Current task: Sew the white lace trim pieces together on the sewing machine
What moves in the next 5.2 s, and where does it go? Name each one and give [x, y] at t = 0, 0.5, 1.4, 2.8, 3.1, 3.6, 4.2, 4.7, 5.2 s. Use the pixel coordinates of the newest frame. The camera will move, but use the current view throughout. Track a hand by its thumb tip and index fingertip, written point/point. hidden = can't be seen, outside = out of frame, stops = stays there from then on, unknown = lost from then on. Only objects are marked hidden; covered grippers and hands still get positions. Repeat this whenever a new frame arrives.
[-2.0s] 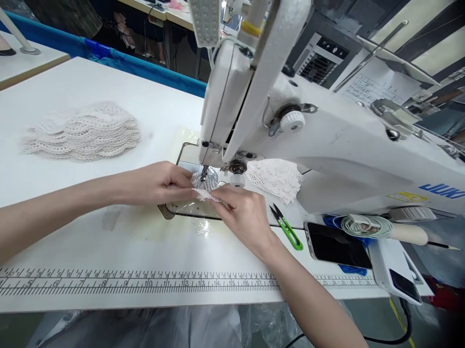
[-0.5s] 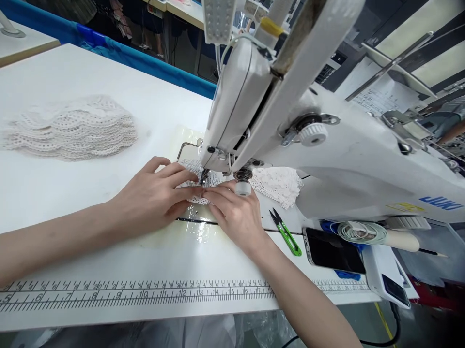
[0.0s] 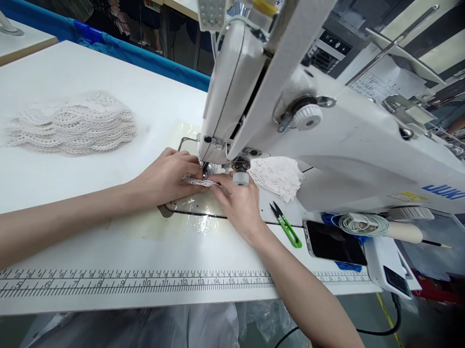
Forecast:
white lace trim piece: [201, 181] [200, 182] [201, 176] [196, 168] [197, 166] [195, 163] [195, 162] [193, 158] [193, 158]
left hand: [206, 184]/[199, 186] [191, 195]/[201, 196] [193, 185]/[207, 183] [195, 197]/[202, 187] [195, 197]/[202, 188] [197, 195]/[204, 183] [192, 194]/[202, 184] [195, 193]/[203, 182] [194, 190]/[201, 180]
right hand: [213, 180]/[207, 182] [208, 194]/[202, 198] [212, 187]/[204, 186] [210, 190]/[204, 189] [211, 189]/[204, 188] [213, 187]/[206, 183] [210, 190]/[205, 185] [209, 187]/[206, 181] [208, 187]/[206, 180]

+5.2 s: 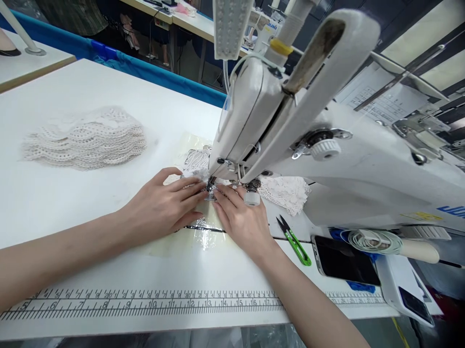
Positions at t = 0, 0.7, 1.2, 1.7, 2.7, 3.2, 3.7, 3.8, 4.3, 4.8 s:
white lace trim piece: [201, 171] [201, 212] [208, 215] [210, 216] [209, 204] [208, 201] [208, 198] [208, 198] [208, 193] [206, 187]
left hand: [202, 204]/[209, 194] [196, 199]/[211, 197] [206, 214]/[210, 198] [208, 215]/[211, 196] [197, 211]/[208, 203] [194, 208]/[207, 204] [196, 205]/[208, 201] [196, 205]/[209, 201] [197, 209]/[206, 206] [202, 209]/[207, 202]
right hand: [215, 201]/[213, 193] [222, 209]/[203, 203] [222, 204]/[212, 195] [222, 203]/[215, 189] [218, 213]/[209, 213] [217, 213]/[208, 215] [220, 208]/[207, 209] [220, 208]/[208, 209] [214, 211]/[205, 211] [212, 209]/[209, 206]

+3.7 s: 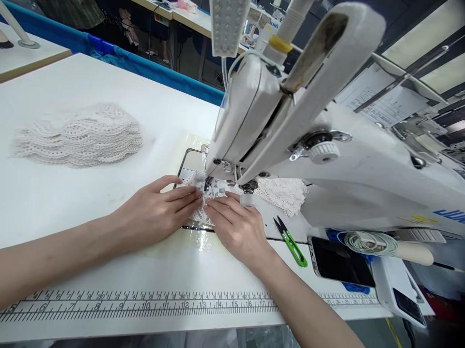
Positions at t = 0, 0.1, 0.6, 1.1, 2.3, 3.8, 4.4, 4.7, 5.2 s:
white lace trim piece: [204, 198] [205, 198] [205, 193] [203, 187] [199, 164] [184, 221] stops
left hand: [192, 205]/[205, 201] [192, 205]/[205, 201] [194, 209]/[203, 206] [198, 210]/[203, 202] [201, 197]/[203, 187] [198, 214]/[197, 211] [190, 214]/[183, 222] [182, 209]/[191, 211] [182, 213]/[197, 212]
right hand: [217, 209]/[204, 209] [217, 208]/[204, 209] [211, 211]/[202, 211] [208, 209]/[206, 206] [212, 201]/[212, 192] [203, 218]/[202, 212] [207, 216]/[202, 210] stops

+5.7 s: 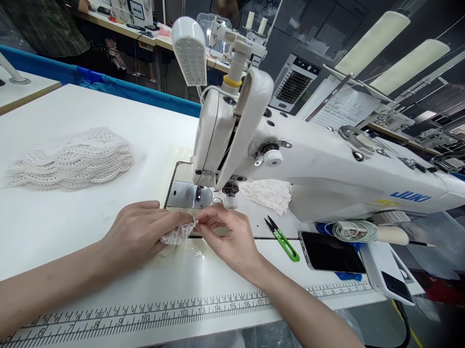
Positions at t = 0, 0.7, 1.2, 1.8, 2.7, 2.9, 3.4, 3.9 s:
white lace trim piece: [179, 232] [181, 236] [179, 251] [180, 248] [174, 218] [177, 216] [183, 209] [179, 204]
left hand: [169, 220]/[187, 221] [178, 232]/[185, 225] [172, 227]/[195, 225] [174, 228]/[192, 231] [181, 224]/[196, 225] [182, 225]/[196, 225] [190, 227]/[201, 218] [193, 222]/[203, 210]
right hand: [199, 224]/[193, 224] [201, 225]/[190, 227] [197, 241]/[196, 258] [191, 253]/[195, 266] [199, 209]/[199, 214] [199, 209]/[199, 214] [199, 206]/[199, 212] [211, 214]/[201, 209]

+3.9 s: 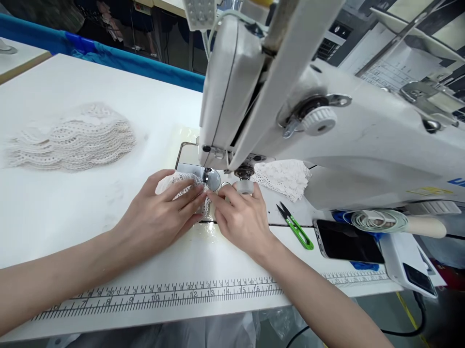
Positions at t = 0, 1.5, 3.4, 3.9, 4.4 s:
white lace trim piece: [185, 188] [186, 181] [195, 187] [195, 188] [192, 184]
left hand: [201, 207]/[211, 195] [201, 198]/[210, 190] [200, 187]/[202, 189] [202, 187]/[198, 190] [197, 200]/[191, 202]
right hand: [220, 199]/[208, 193] [219, 195]/[209, 184] [210, 185]/[207, 190] [210, 185]/[205, 188] [209, 194]/[205, 200]

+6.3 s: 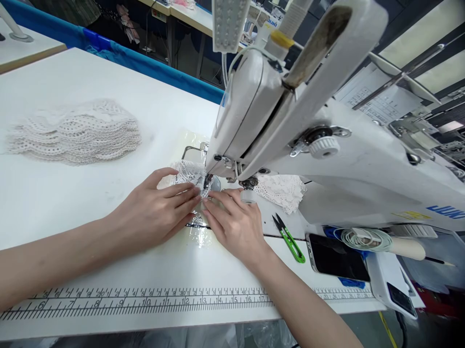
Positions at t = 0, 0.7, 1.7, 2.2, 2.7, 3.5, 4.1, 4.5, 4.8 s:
white lace trim piece: [193, 178] [192, 173] [187, 198] [202, 208] [210, 200] [214, 198] [214, 194] [215, 191] [216, 191]
left hand: [196, 207]/[204, 202] [196, 199]/[206, 194] [190, 193]/[180, 189] [181, 194]/[203, 198] [185, 207]/[207, 204] [191, 209]/[208, 206] [191, 211]/[207, 208] [194, 203]/[204, 201] [193, 202]/[203, 199]
right hand: [206, 207]/[204, 200] [207, 201]/[206, 192] [202, 209]/[199, 207] [212, 207]/[204, 200] [210, 199]/[210, 181] [205, 214]/[204, 201] [207, 211]/[205, 205] [208, 206]/[206, 197] [207, 207]/[206, 196]

